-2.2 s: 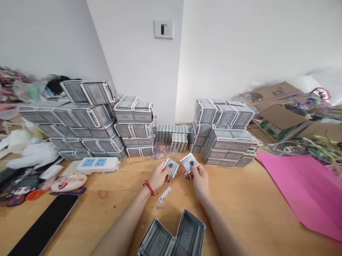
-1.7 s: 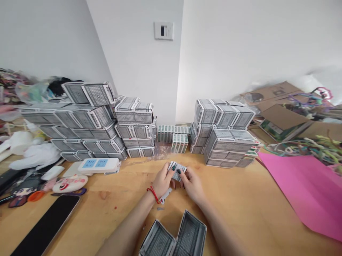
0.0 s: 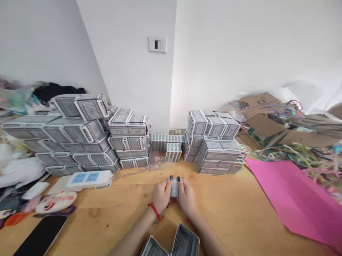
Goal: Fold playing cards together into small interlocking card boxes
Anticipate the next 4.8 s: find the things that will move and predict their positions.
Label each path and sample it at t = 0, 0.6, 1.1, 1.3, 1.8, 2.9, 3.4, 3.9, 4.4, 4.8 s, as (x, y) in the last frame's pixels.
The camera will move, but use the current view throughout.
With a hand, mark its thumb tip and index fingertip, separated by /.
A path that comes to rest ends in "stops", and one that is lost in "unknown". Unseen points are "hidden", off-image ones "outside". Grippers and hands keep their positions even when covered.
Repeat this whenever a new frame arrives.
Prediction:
left hand: (172, 179)/(173, 192) (164, 179)/(165, 175) (167, 156)/(167, 156) (171, 155)/(169, 151) (169, 152)/(168, 145) (167, 154)/(168, 149) (166, 153)/(166, 150) (165, 153)/(166, 149) (165, 159)/(168, 150) (166, 160)/(167, 152)
right hand: (180, 179)/(176, 187) (188, 179)/(184, 178) (184, 181)/(180, 183) (184, 181)/(180, 184) (184, 181)/(180, 183) (176, 159)/(169, 149) (177, 158)/(169, 150) (177, 158)/(169, 150) (176, 165)/(169, 156) (173, 158)/(169, 148)

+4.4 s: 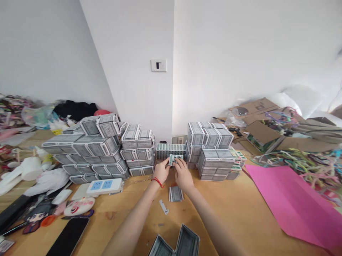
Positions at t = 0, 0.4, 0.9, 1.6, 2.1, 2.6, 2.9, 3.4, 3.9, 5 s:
green and white playing card pack: (171, 161) (170, 162) (173, 166) (171, 169) (169, 168) (146, 185) (146, 208) (175, 189) (178, 191) (177, 196)
left hand: (169, 166)/(171, 158) (169, 168)/(171, 160) (174, 174)/(170, 159) (171, 177)/(172, 165) (167, 172)/(166, 167) (141, 188)/(141, 185) (140, 203)/(140, 200) (167, 190)/(167, 182) (169, 194)/(169, 185) (170, 199)/(172, 194)
right hand: (179, 172)/(172, 164) (176, 166)/(172, 156) (176, 172)/(172, 162) (179, 170)/(172, 163) (176, 171)/(171, 159) (179, 166)/(172, 155) (179, 164)/(173, 157) (186, 189)/(181, 187) (182, 196)/(181, 190) (182, 199)/(181, 193)

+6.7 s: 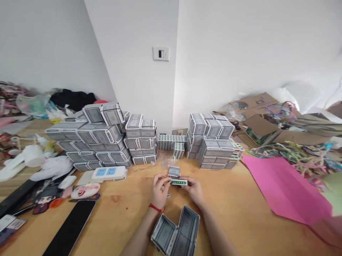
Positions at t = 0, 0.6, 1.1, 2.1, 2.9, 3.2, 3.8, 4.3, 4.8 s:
green and white playing card pack: (179, 183) (180, 182) (180, 176) (192, 170) (194, 184) (193, 187) (193, 188) (189, 191) (188, 186)
left hand: (169, 182)/(171, 179) (169, 182)/(171, 183) (169, 183)/(171, 184) (169, 182)/(171, 184) (158, 176)/(158, 178) (153, 175)/(153, 176) (162, 178)/(161, 180) (173, 186)/(175, 190) (167, 183)/(171, 185)
right hand: (182, 187)/(180, 179) (182, 186)/(180, 179) (183, 182)/(182, 177) (197, 172)/(192, 175) (197, 175)/(192, 177) (196, 177)/(192, 178) (195, 177)/(191, 179) (192, 179)/(189, 181) (191, 176)/(188, 177)

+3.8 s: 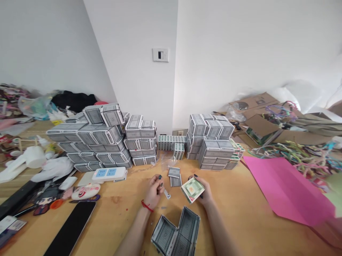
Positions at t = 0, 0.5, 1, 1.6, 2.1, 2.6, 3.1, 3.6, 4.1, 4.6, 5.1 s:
green and white playing card pack: (193, 189) (190, 192) (188, 187) (189, 185) (190, 181) (182, 184) (181, 187) (181, 187) (179, 186) (176, 186) (175, 187)
left hand: (162, 179)/(161, 181) (173, 187)/(175, 191) (168, 184)/(171, 186) (167, 183)/(170, 185) (161, 182)/(160, 184) (170, 182)/(172, 183) (174, 188)/(171, 196) (173, 188)/(171, 196) (171, 187)/(168, 194) (170, 188)/(168, 195) (172, 186)/(172, 189)
right hand: (195, 178)/(191, 180) (192, 180)/(189, 182) (191, 177)/(188, 178) (192, 176)/(190, 177) (195, 176)/(194, 176) (189, 179)/(185, 178) (188, 179)/(185, 178) (188, 178)/(184, 177) (188, 178)/(184, 173) (183, 183)/(180, 176) (175, 201)/(176, 182)

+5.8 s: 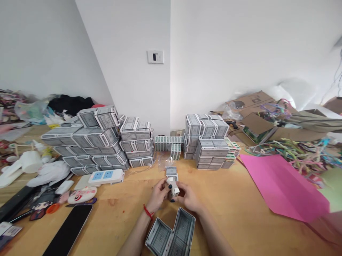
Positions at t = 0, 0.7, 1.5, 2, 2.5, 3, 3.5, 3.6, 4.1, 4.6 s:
left hand: (171, 185)/(171, 181) (170, 189)/(170, 185) (168, 188)/(170, 182) (167, 186)/(169, 180) (154, 176)/(157, 170) (144, 175)/(147, 172) (147, 180)/(148, 175) (148, 180)/(149, 170) (167, 184)/(174, 177) (171, 186)/(175, 181)
right hand: (173, 201)/(169, 187) (176, 188)/(177, 184) (180, 186)/(176, 184) (180, 186)/(177, 181) (180, 184)/(178, 180) (180, 184)/(177, 179) (177, 187)/(177, 180) (177, 187)/(176, 181) (178, 188)/(176, 182) (181, 188)/(179, 175)

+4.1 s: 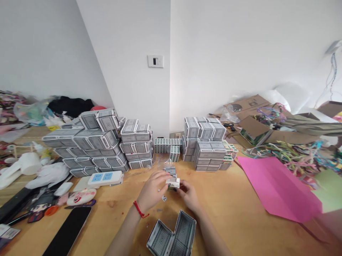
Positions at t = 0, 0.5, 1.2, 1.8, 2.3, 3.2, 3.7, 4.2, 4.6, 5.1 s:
green and white playing card pack: (173, 183) (173, 184) (172, 184) (172, 187) (172, 186) (168, 184) (167, 186) (168, 189) (169, 190) (170, 191)
left hand: (166, 185)/(172, 179) (170, 188)/(173, 182) (167, 182)/(165, 181) (166, 186)/(162, 182) (165, 184)/(167, 179) (174, 195)/(172, 179) (175, 194)/(171, 180) (172, 194)/(167, 180) (173, 196)/(169, 181) (173, 195)/(170, 182)
right hand: (176, 189)/(175, 184) (180, 190)/(178, 177) (178, 181)/(175, 181) (181, 187)/(179, 183) (180, 188)/(179, 184) (174, 192)/(176, 193) (174, 184)/(172, 184) (175, 187)/(170, 188) (176, 188)/(172, 189) (177, 189)/(172, 195)

